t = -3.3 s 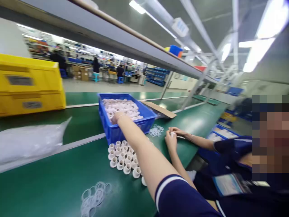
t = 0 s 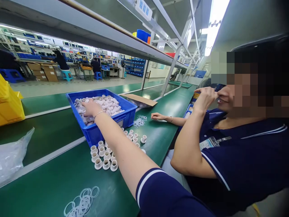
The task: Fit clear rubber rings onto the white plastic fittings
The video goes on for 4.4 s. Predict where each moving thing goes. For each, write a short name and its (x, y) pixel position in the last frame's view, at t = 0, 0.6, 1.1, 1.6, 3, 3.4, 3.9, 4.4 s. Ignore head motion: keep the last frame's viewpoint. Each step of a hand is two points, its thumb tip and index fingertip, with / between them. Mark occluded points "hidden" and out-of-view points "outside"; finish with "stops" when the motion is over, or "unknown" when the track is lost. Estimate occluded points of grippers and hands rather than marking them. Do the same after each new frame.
handful of white plastic fittings: hidden (80, 100) (22, 210) outside (24, 213) outside outside (24, 215)
white plastic fitting: hidden hidden hidden hidden hidden (56, 180) (59, 187) hidden
right hand: (83, 115)/(82, 105) (78, 106)/(83, 95) outside outside (48, 185)/(37, 175) (50, 194)/(54, 181) (104, 180)/(97, 175) (52, 199)/(21, 205)

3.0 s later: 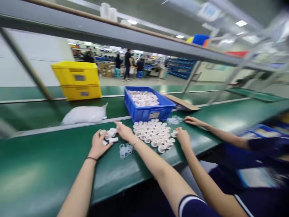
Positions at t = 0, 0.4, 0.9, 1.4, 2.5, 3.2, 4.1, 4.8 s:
white plastic fitting: hidden (103, 143) (100, 145) hidden (95, 143) hidden (94, 144) (94, 144)
left hand: (111, 143)/(107, 133) (110, 145)/(102, 130) (104, 148)/(96, 133) (98, 144)/(95, 133) (100, 144)/(95, 135) (105, 143)/(104, 138) (111, 145)/(112, 138) (112, 145)/(111, 136)
right hand: (117, 129)/(114, 123) (119, 133)/(119, 129) (143, 141)/(139, 136) (116, 138)/(105, 134) (114, 130)/(111, 130) (116, 141)/(114, 137) (117, 159)/(117, 146) (115, 158)/(114, 149)

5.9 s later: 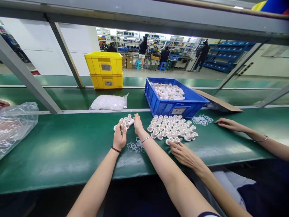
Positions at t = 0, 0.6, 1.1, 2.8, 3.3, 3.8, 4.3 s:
white plastic fitting: (123, 125) (121, 126) (119, 126) hidden hidden (134, 136) (135, 135)
right hand: (138, 114)/(134, 114) (133, 123)/(132, 117) (140, 124)/(137, 122) unknown

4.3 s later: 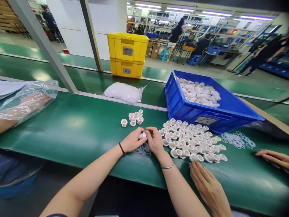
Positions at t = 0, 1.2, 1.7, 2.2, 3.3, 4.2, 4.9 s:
white plastic fitting: (143, 136) (142, 138) (144, 134) (143, 131) (143, 133) (143, 129) (149, 129)
clear rubber ring: (146, 135) (146, 138) (145, 133) (143, 130) (144, 131) (141, 127) (146, 129)
left hand: (146, 138)/(146, 133) (146, 141)/(146, 137) (144, 135)/(145, 131) (143, 131)/(144, 129) (142, 130)/(144, 128) (141, 131)/(142, 130) (144, 133)/(145, 132)
right hand: (147, 132)/(146, 130) (146, 129)/(146, 131) (149, 129)/(146, 131) (148, 130)/(144, 129) (148, 131)/(144, 129) (150, 130)/(148, 128) (156, 131)/(155, 132)

